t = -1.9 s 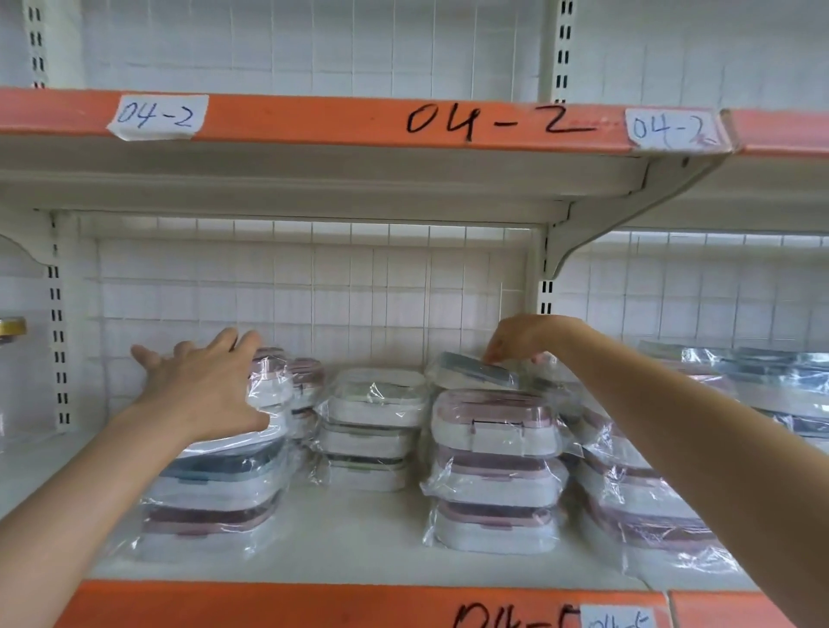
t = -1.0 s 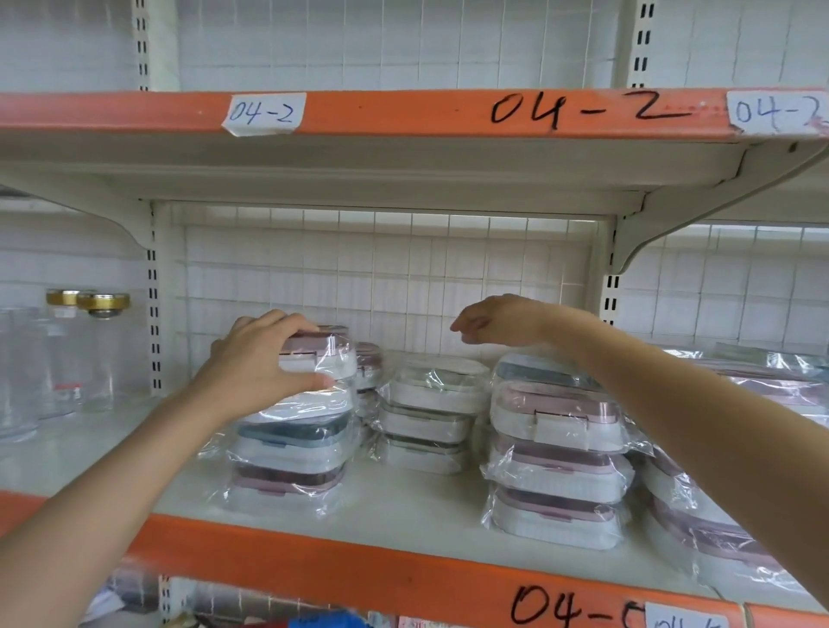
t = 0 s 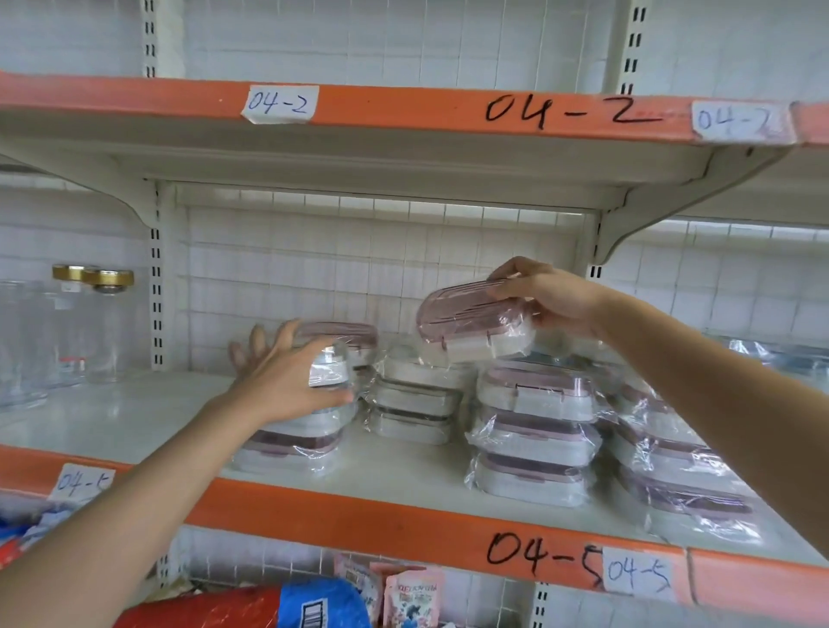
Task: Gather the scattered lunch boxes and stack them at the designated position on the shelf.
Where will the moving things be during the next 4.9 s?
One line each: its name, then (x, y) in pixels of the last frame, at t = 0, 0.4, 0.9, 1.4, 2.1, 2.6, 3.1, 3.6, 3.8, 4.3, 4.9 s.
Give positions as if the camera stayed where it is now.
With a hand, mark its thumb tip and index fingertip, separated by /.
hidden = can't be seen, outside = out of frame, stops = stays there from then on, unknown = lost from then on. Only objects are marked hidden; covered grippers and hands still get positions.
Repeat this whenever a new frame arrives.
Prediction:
large pink-lidded lunch box: (474, 324) (516, 351) (544, 358) stops
green-lidded lunch box: (311, 369) (319, 367) (310, 363) (347, 344) (411, 418) (397, 454) stops
blue-lidded lunch box: (304, 413) (304, 413) (304, 413) (304, 413) (279, 403) (286, 374) (406, 299) (505, 300) (541, 317) (545, 326) (545, 326)
small pink-lidded lunch box: (290, 452) (290, 452) (290, 452) (290, 452) (290, 452) (290, 452) (290, 452) (290, 452) (290, 452) (290, 452) (268, 432)
left hand: (358, 393)/(339, 333) (351, 382)/(352, 334) (328, 388)/(302, 330) (353, 373)/(344, 315) (308, 446)/(307, 367) (309, 404)/(293, 352) (404, 312)/(392, 278) (499, 303)/(480, 289) (511, 292)/(510, 312) (431, 320)/(431, 323) (274, 464)/(291, 402)
right hand: (488, 296)/(486, 290) (501, 329)/(502, 326) (522, 365)/(529, 334) (383, 370)/(372, 297) (401, 440)/(391, 382) (319, 401)/(330, 335) (422, 314)/(412, 278) (585, 271)/(580, 280) (595, 273)/(574, 273) (494, 308)/(479, 302) (369, 476)/(360, 398)

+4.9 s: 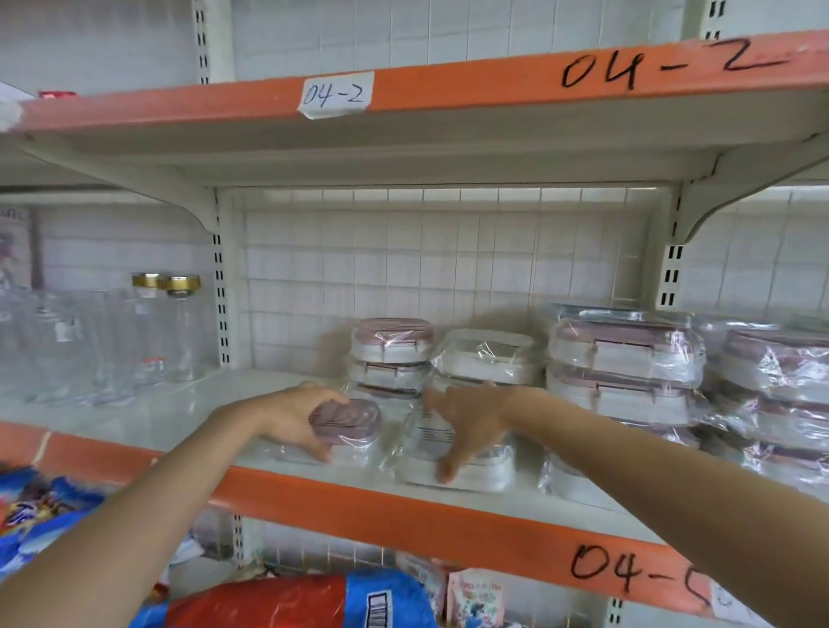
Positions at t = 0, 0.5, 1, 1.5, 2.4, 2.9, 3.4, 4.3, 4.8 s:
green-lidded lunch box: (456, 451) (490, 325) (484, 327) (489, 325) (488, 327) (496, 324) stops
small pink-lidded lunch box: (332, 430) (336, 432) (435, 452) (383, 348) (398, 310) (396, 311) (394, 311) (373, 331) (383, 328)
small pink-lidded lunch box: (391, 341) (391, 341) (391, 341) (391, 341) (391, 341) (391, 341) (395, 346) (379, 379) (380, 374)
small pink-lidded lunch box: (389, 375) (389, 375) (389, 375) (389, 375) (389, 375) (394, 373) (391, 375) (377, 419) (372, 408)
small pink-lidded lunch box: (389, 404) (389, 404) (389, 404) (389, 404) (389, 404) (393, 398) (390, 403) (377, 454) (377, 450)
left hand: (338, 461)/(350, 398) (332, 465)/(352, 404) (436, 479)/(439, 409) (383, 361)/(368, 328) (393, 352)/(371, 288) (382, 381)/(346, 352) (379, 404)/(363, 369) (337, 448)/(320, 396) (373, 373)/(338, 336)
right hand: (435, 476)/(420, 395) (476, 328)/(479, 287) (475, 354)/(474, 293) (488, 349)/(483, 298) (513, 324)/(486, 304) (452, 310)/(446, 272) (450, 298)/(448, 267) (376, 340)/(375, 300) (367, 344)/(392, 303)

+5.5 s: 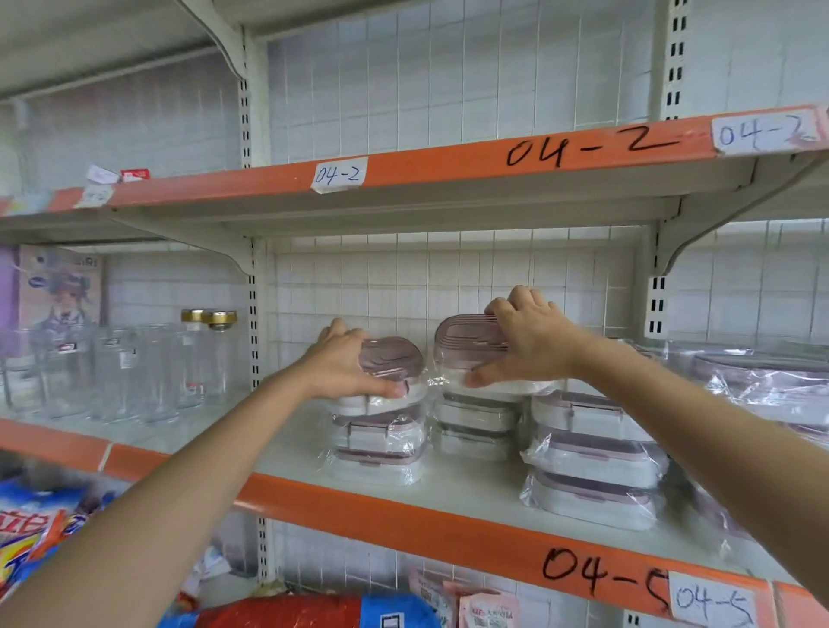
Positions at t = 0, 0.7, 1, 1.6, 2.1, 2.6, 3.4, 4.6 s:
small pink-lidded lunch box: (490, 354) (496, 365) (486, 321) (604, 179) outside (761, 9) (641, 131) (666, 154)
small pink-lidded lunch box: (376, 375) (364, 400) (357, 379) (417, 280) outside (552, 108) (530, 153) (548, 186)
left hand: (406, 396)/(374, 340) (390, 443)/(340, 391) (381, 434)/(336, 383) (448, 343)/(403, 287) outside/(525, 64) (587, 109)/(520, 125) (559, 134)/(504, 169) (518, 177)/(523, 186)
right hand: (459, 380)/(484, 312) (459, 447)/(453, 375) (501, 473)/(498, 407) (587, 343)/(564, 295) outside (725, 88)/(694, 101) (620, 175)/(623, 164) (680, 186)/(652, 175)

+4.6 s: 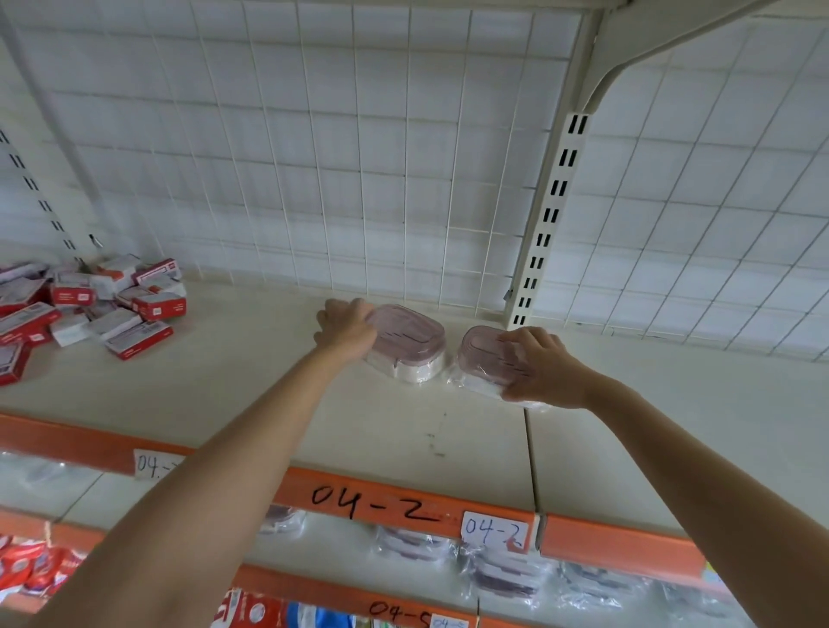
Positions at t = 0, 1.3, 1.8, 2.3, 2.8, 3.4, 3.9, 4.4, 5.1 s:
small pink-lidded lunch box: (499, 361) (501, 363) (397, 315) (397, 312) (406, 308) (410, 302) stops
small pink-lidded lunch box: (402, 342) (369, 342) (394, 358) (398, 357) (405, 348) (404, 341) stops
small pink-lidded lunch box: (280, 518) (280, 518) (280, 518) (280, 518) (280, 518) (280, 518) (280, 518) (280, 518) (281, 494)
left hand: (374, 323)/(382, 321) (354, 357)/(362, 314) (360, 352)/(336, 308) (380, 338)/(359, 307) (371, 337)/(362, 317) (344, 376)/(337, 366) (318, 589)/(316, 571) outside/(268, 587) (271, 525)/(277, 461)
right hand: (501, 394)/(499, 336) (492, 393)/(509, 336) (397, 345)/(401, 295) (403, 350)/(400, 289) (412, 338)/(412, 290) (410, 377)/(410, 348) (388, 590)/(395, 554) outside/(346, 596) (305, 550)/(320, 515)

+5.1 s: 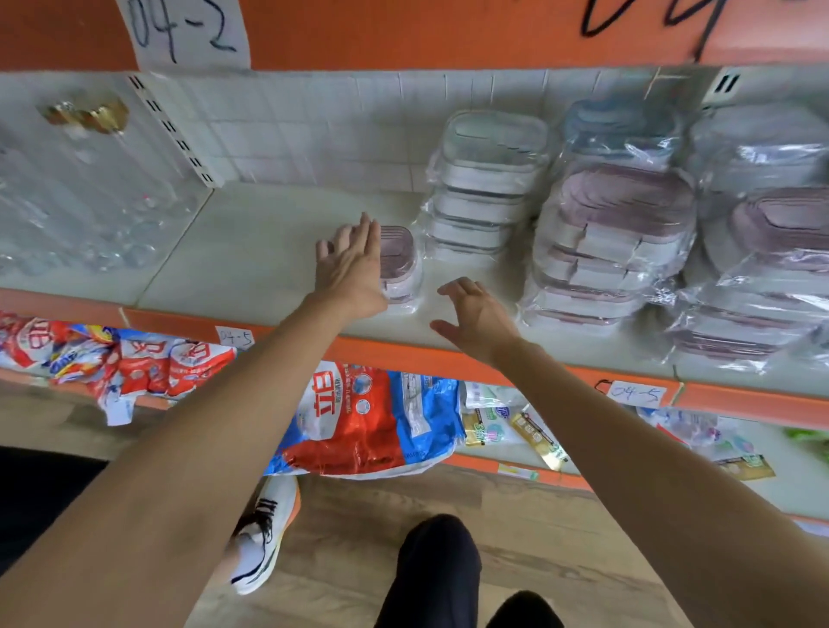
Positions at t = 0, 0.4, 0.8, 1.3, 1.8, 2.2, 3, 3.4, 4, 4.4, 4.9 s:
small pink-lidded lunch box: (386, 256) (354, 279) (333, 326) (375, 422) (708, 513) hidden outside outside outside hidden hidden
small pink-lidded lunch box: (394, 295) (396, 274) (392, 294) (495, 421) outside hidden hidden hidden hidden hidden hidden
left hand: (380, 295)/(372, 215) (363, 325)/(332, 255) (347, 369)/(313, 297) (378, 479)/(355, 363) (647, 617)/(604, 304) unknown
right hand: (430, 318)/(440, 283) (395, 312)/(411, 245) (391, 325)/(409, 266) (497, 449)/(502, 359) outside unknown

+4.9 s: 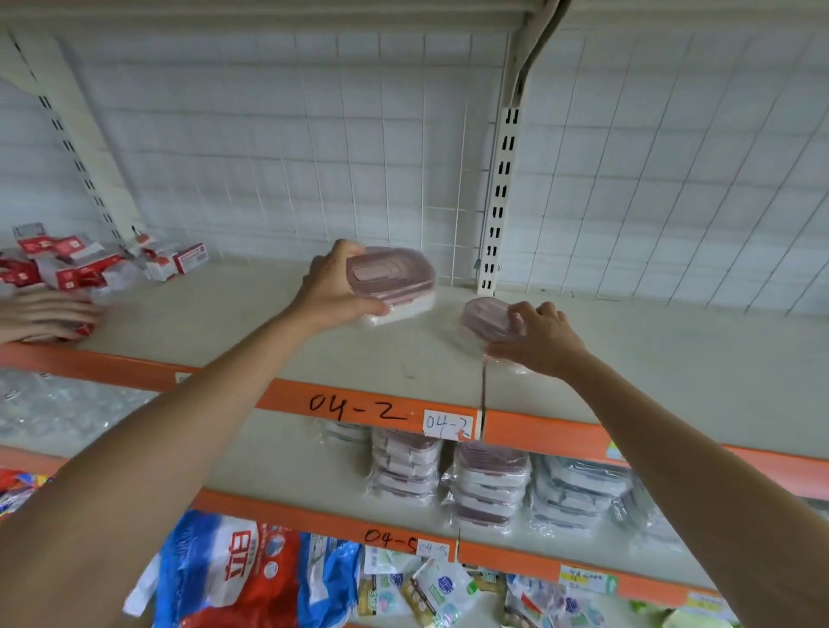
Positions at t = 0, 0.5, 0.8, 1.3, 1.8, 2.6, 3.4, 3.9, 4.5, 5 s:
small pink-lidded lunch box: (389, 284) (383, 241) (383, 251) (379, 254) (379, 253) (382, 254) (387, 253) stops
small pink-lidded lunch box: (497, 329) (442, 219) (393, 218) (382, 217) (389, 221) stops
left hand: (396, 311)/(368, 258) (373, 256)/(367, 221) (367, 258)/(364, 227) (370, 261)/(362, 238) (374, 248)/(367, 228) (376, 277)/(371, 257) (368, 299)/(360, 293) (354, 365)/(358, 360) (348, 562)/(358, 534) (377, 579)/(382, 556)
right hand: (487, 349)/(511, 315) (435, 238)/(456, 205) (396, 233)/(401, 202) (385, 231)/(387, 199) (398, 255)/(427, 229) (394, 271)/(420, 251) (414, 306)/(430, 293) (421, 370)/(427, 357) (430, 563)/(434, 513) (437, 598)/(450, 542)

